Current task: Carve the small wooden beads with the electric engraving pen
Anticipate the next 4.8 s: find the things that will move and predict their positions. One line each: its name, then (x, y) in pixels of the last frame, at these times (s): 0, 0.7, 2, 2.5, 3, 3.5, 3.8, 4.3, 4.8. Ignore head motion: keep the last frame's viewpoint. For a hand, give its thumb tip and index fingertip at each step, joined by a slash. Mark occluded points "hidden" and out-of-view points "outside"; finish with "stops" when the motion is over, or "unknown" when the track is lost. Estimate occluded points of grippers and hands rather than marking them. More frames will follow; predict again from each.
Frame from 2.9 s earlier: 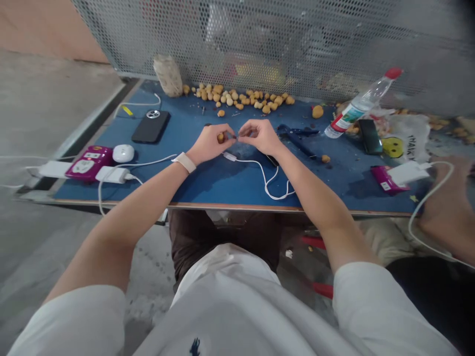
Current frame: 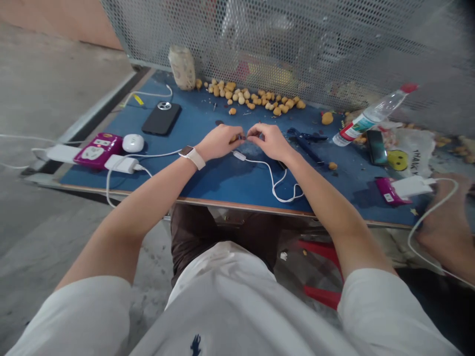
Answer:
small tan wooden bead: (234, 138) (228, 136) (231, 139) (230, 148) hidden hidden hidden hidden (235, 130)
black corded electric engraving pen: (281, 164) (272, 151) (270, 144) (269, 141) stops
left hand: (238, 142)/(241, 140) (238, 137)/(239, 137) (242, 139)/(242, 141) (239, 156)/(239, 148) (238, 157)/(237, 155) (234, 134)/(235, 131) (240, 157)/(238, 156) (239, 130)/(237, 135) (242, 117)/(240, 120)
right hand: (243, 137)/(246, 140) (259, 159)/(270, 151) (258, 151)/(253, 142) (256, 147)/(252, 138) (254, 145)/(251, 138) (254, 147)/(253, 141) stops

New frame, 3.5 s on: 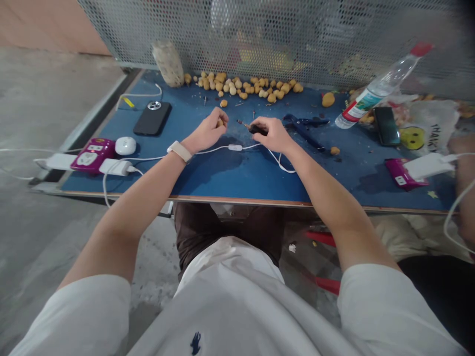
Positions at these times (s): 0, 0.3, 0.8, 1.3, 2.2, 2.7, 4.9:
left hand: (227, 127)/(227, 124) (235, 151)/(234, 150) (231, 122)/(230, 128) (231, 108)/(232, 112) (235, 115)/(231, 115) (235, 116)/(232, 117) (239, 116)/(235, 119)

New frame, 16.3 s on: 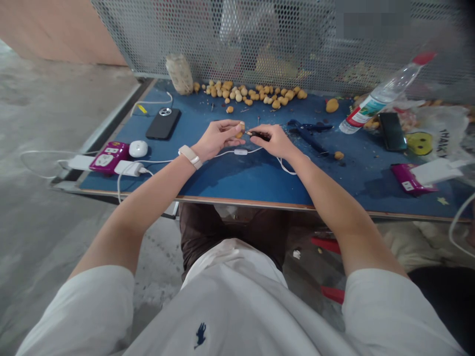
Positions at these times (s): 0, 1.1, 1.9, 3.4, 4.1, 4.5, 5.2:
small tan wooden bead: (240, 132) (240, 128) (235, 127) (230, 129) (231, 121) (230, 116) (229, 116)
black corded electric engraving pen: (260, 134) (256, 140) (251, 143) (256, 146) (252, 143) (247, 146) (257, 136)
left hand: (242, 126)/(243, 125) (246, 133)/(241, 127) (238, 130)/(236, 128) (238, 131)/(236, 133) (236, 124)/(233, 125) (237, 114)/(232, 118) (234, 112)/(230, 116)
right hand: (245, 138)/(243, 135) (238, 157)/(244, 144) (239, 152)/(241, 150) (294, 237)/(265, 223) (244, 147)/(241, 144) (236, 148)/(233, 144) (244, 134)/(248, 139)

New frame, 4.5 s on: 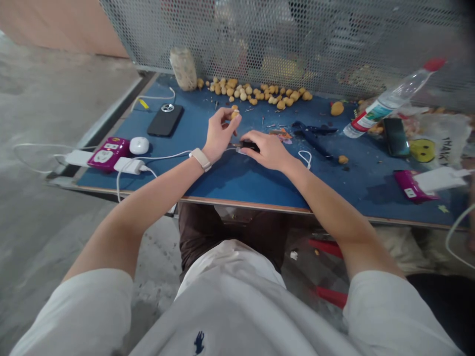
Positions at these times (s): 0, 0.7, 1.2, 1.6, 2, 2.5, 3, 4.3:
small tan wooden bead: (235, 115) (233, 114) (239, 119) (235, 121) (237, 126) (237, 136) (239, 139) (235, 131)
black corded electric engraving pen: (251, 146) (262, 137) (264, 138) (259, 148) (258, 149) (263, 142) (264, 143) (267, 139)
left hand: (242, 113)/(237, 117) (239, 111)/(235, 115) (241, 123)/(239, 123) (238, 124)/(236, 123) (241, 127)/(237, 127) (247, 141)/(244, 143) (247, 144)/(247, 145) (246, 132)/(241, 136)
right hand: (240, 148)/(237, 143) (249, 134)/(252, 139) (251, 136)/(254, 139) (245, 157)/(251, 152) (246, 156)/(251, 154) (249, 145)/(254, 142) (248, 147)/(257, 144) (249, 142)/(255, 137)

